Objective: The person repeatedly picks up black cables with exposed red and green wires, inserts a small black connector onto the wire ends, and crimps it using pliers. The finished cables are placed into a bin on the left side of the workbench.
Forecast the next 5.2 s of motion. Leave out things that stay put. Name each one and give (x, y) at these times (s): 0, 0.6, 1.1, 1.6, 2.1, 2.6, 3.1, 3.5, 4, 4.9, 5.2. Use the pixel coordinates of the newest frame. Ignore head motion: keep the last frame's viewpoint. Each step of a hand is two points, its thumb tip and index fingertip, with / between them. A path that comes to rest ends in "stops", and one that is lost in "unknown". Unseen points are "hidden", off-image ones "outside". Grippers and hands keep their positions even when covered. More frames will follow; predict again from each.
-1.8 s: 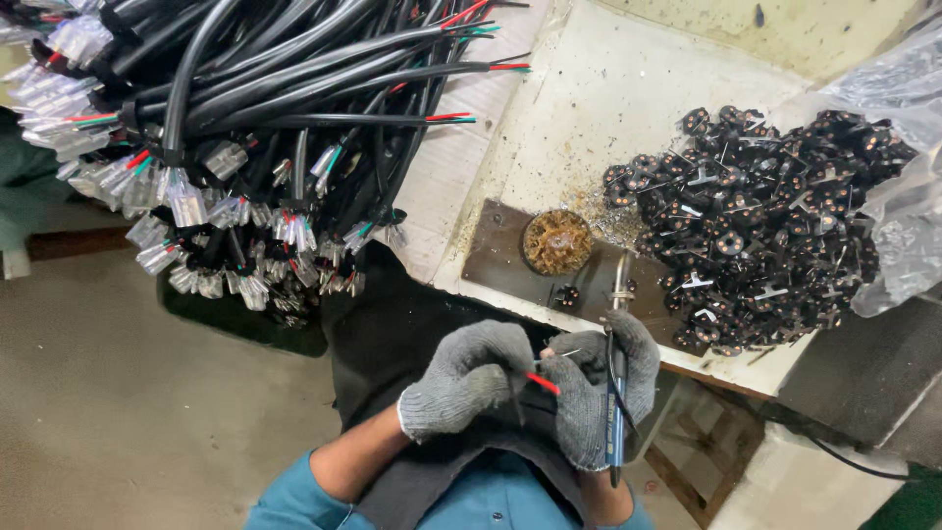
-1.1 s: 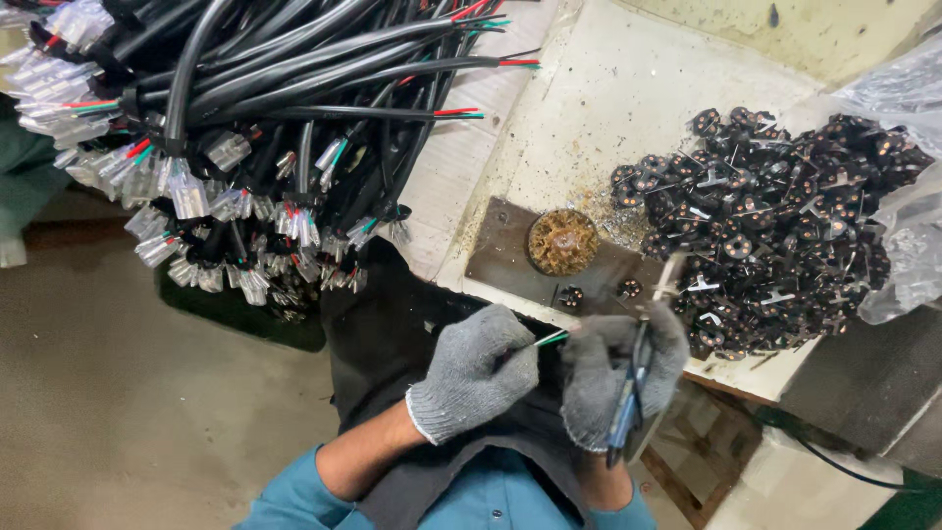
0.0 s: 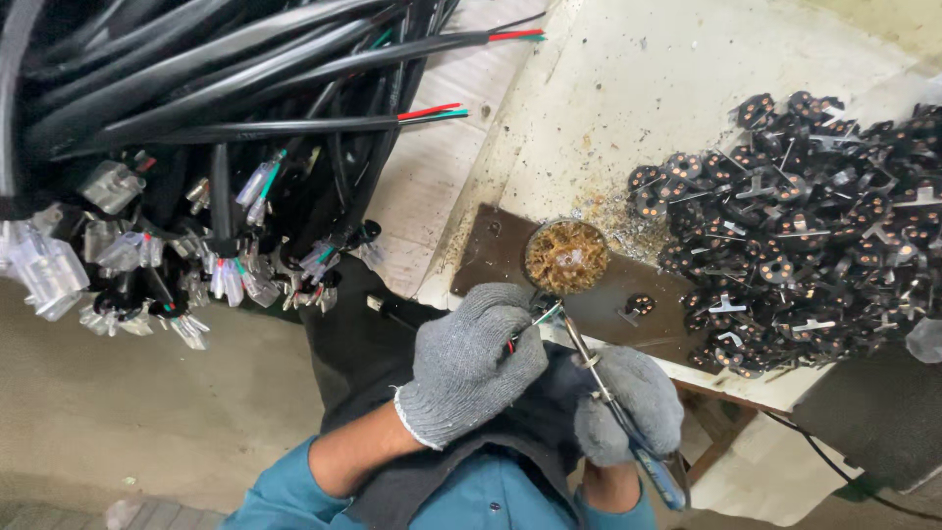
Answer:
blue-handled soldering iron: (615, 406) (609, 414) (635, 405) (649, 405) (626, 415) (608, 405) (613, 401) (835, 478) (666, 380) (710, 423) (667, 401)
left hand: (538, 342)/(525, 323) (545, 336)/(524, 326) (544, 341)/(521, 326) (547, 344)/(522, 328) (547, 346)/(526, 332) (553, 340)/(527, 319) (550, 336)/(525, 319) (541, 328)/(525, 317) (537, 331)/(521, 315) (540, 323)/(520, 316) (538, 335)/(520, 323)
right hand: (588, 390)/(601, 363) (584, 394)/(594, 372) (602, 385)/(604, 353) (619, 396)/(622, 357) (597, 396)/(604, 365) (593, 384)/(598, 359) (600, 382)/(598, 357) (719, 423)/(736, 382) (657, 370)/(658, 333) (671, 380)/(701, 363) (625, 371)/(649, 352)

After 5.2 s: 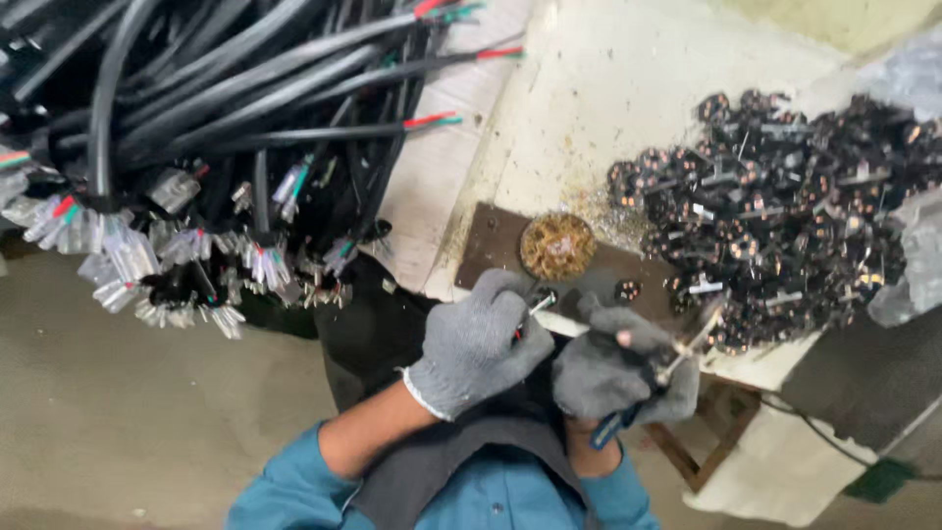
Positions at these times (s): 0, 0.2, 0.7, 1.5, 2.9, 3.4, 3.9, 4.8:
blue-handled soldering iron: (658, 377) (584, 360) (705, 430) (644, 373) (570, 353) (609, 352) (634, 390) (625, 383)
black cable with red and green wires: (520, 330) (521, 332) (522, 320) (542, 345) (534, 302) stops
small round black connector: (543, 297) (540, 298) (544, 297) (560, 342) hidden (544, 299) stops
left hand: (535, 322)/(518, 311) (539, 332)/(519, 317) (546, 316)/(523, 296) (539, 365)/(534, 358) (533, 320)/(531, 303) (545, 318)/(527, 303) (545, 332)/(522, 321) (551, 331)/(531, 315)
right hand: (618, 351)/(639, 334) (583, 329)/(570, 317) (645, 399)/(632, 362) (566, 352)/(611, 330) (560, 312)/(566, 304) (597, 326)/(619, 307) (610, 369)/(611, 354) (600, 366)/(599, 345)

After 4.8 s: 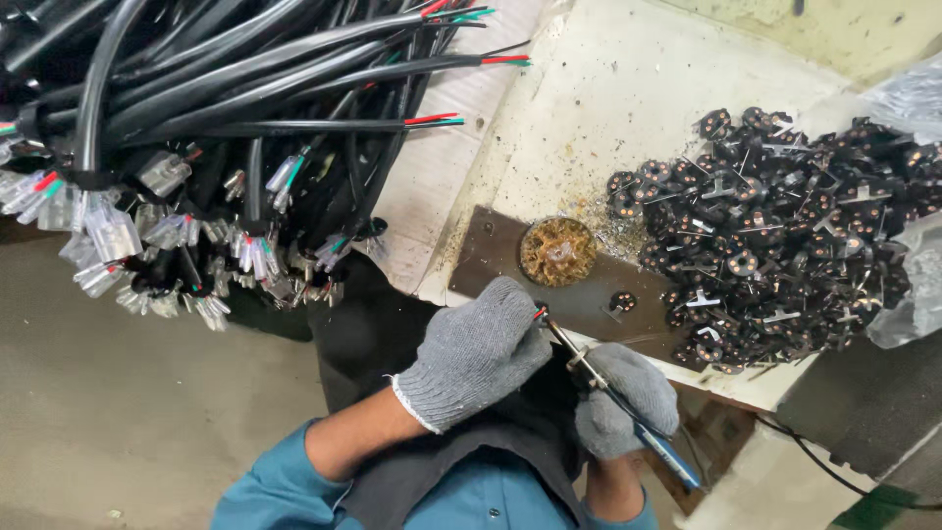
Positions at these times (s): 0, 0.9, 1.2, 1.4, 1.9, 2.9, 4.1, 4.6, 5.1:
blue-handled soldering iron: (618, 397) (599, 409) (599, 408) (608, 397) (648, 374) (592, 352) (614, 349) (611, 341) (609, 341)
black cable with red and green wires: (533, 317) (538, 327) (537, 322) (539, 316) (538, 312) (504, 309) (511, 308) (422, 383) hidden
small round black connector: (540, 311) hidden hidden hidden (544, 308) (516, 300) (517, 299) (461, 320) hidden
small round black connector: (623, 302) (623, 302) (623, 302) (623, 302) (623, 302) (563, 301) stops
left hand: (545, 341)/(526, 324) (551, 348)/(529, 332) (550, 337)/(534, 319) (549, 335)/(535, 315) (545, 330)/(529, 314) (519, 315)/(496, 308) (517, 319)/(498, 308) (434, 388)/(442, 367) unknown
right hand: (594, 379)/(593, 358) (583, 375)/(586, 364) (578, 383)/(584, 362) (583, 379)/(587, 355) (624, 365)/(605, 343) (591, 324)/(617, 311) (604, 299)/(614, 280) (595, 301)/(604, 288) (595, 298)/(606, 284)

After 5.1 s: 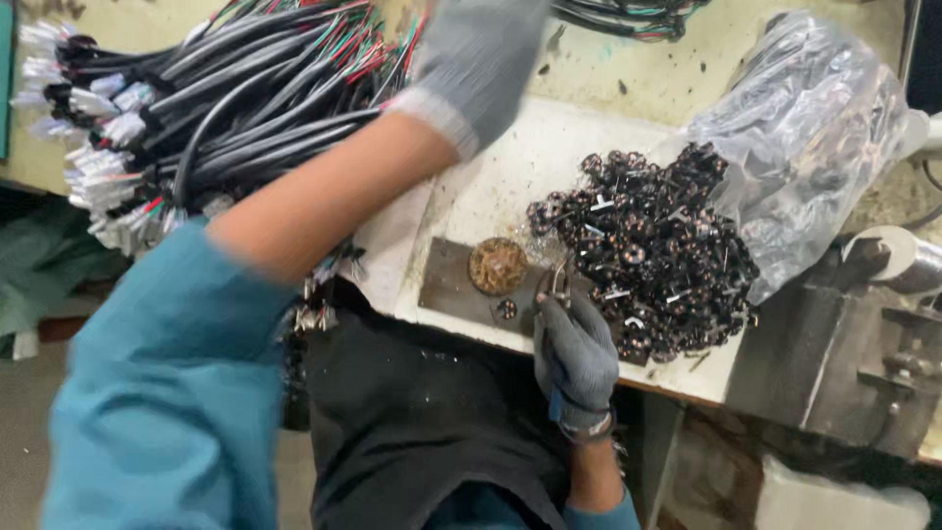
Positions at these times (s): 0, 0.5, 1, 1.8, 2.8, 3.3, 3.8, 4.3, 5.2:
blue-handled soldering iron: (556, 346) (580, 365) (579, 360) (632, 375) (584, 383) (571, 375) (607, 401) (566, 407) (588, 395)
black cable with red and green wires: hidden hidden outside (503, 367) (503, 377) (470, 323) (488, 345) (496, 337) (496, 328)
right hand: (541, 313)/(543, 296) (574, 346)/(573, 346) (551, 347)/(563, 327) (565, 369)/(613, 344) (534, 372)/(577, 341) (540, 338)/(560, 320) (580, 382)/(580, 361) (548, 389)/(552, 373) (572, 379)/(568, 364)

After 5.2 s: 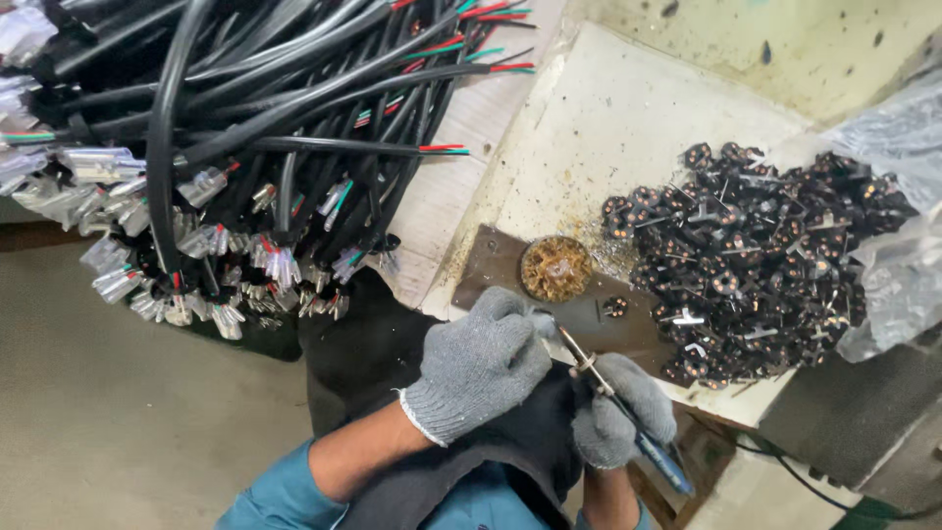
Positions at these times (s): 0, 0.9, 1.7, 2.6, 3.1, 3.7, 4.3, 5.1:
blue-handled soldering iron: (618, 405) (596, 411) (647, 407) (625, 399) (626, 399) (684, 399) (610, 410) (687, 391)
right hand: (603, 385)/(599, 364) (575, 385)/(578, 369) (624, 382)/(624, 361) (593, 371)/(593, 355) (593, 372)/(595, 354) (664, 383)/(683, 359) (598, 379)/(595, 362) (676, 376)/(693, 347)

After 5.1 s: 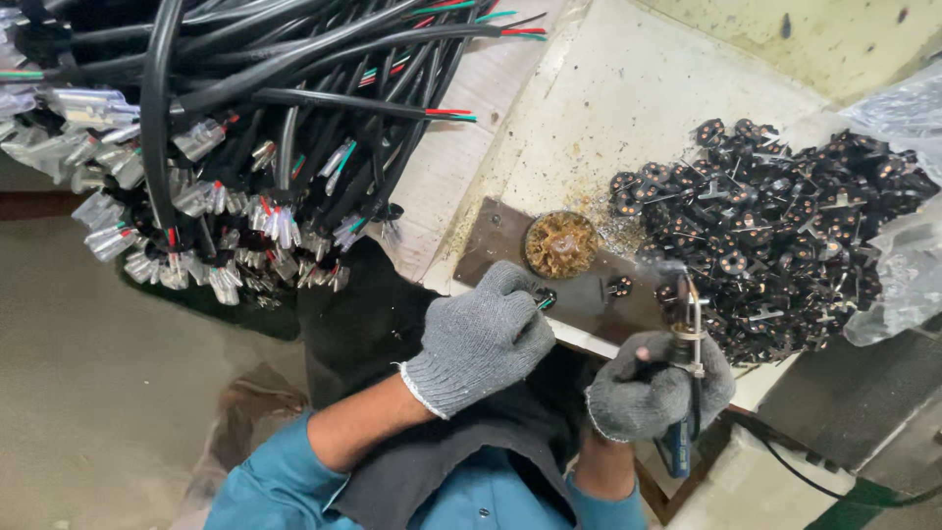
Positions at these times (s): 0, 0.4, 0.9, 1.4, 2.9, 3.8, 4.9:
blue-handled soldering iron: (689, 375) (647, 369) (645, 366) (648, 375) (634, 353) (577, 362) (592, 401)
black cable with red and green wires: (534, 309) (535, 310) (535, 310) (536, 311) (517, 290) (522, 319) (527, 327)
left hand: (547, 321)/(530, 321) (546, 321)/(528, 321) (546, 320)/(528, 321) (545, 320)/(528, 317) (534, 295)/(517, 289) (538, 328)/(518, 315) (550, 324)/(524, 319)
right hand: (678, 360)/(696, 332) (640, 348)/(637, 325) (637, 346)/(644, 322) (631, 368)/(661, 339) (593, 325)/(636, 320) (542, 324)/(563, 321) (571, 385)/(581, 362)

